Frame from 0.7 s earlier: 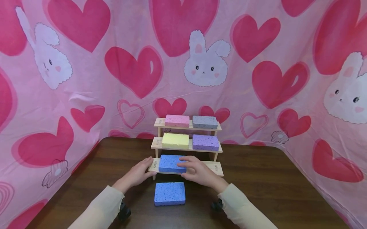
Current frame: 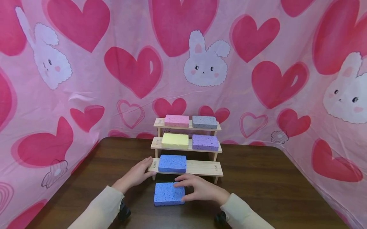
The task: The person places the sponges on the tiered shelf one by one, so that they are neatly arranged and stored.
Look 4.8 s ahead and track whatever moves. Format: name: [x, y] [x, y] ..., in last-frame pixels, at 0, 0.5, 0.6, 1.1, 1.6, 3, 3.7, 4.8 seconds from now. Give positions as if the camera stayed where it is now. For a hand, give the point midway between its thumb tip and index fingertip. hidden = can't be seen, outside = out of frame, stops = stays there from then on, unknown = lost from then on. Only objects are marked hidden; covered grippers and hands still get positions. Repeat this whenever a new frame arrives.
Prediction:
blue sponge: [169, 193] [169, 193] [169, 193] [170, 194] [169, 194] [176, 189] [184, 182] [198, 170]
right hand: [177, 196] [174, 199] [173, 199] [172, 200] [172, 201] [179, 195] [187, 188] [202, 176]

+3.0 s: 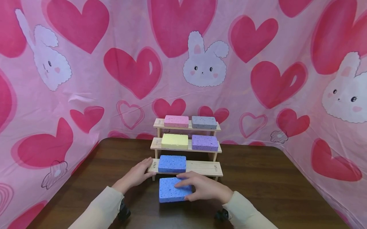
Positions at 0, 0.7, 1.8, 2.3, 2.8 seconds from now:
blue sponge: [175, 190] [183, 182] [198, 170] [203, 169] [204, 168]
right hand: [179, 195] [186, 188] [202, 176] [206, 175] [207, 174]

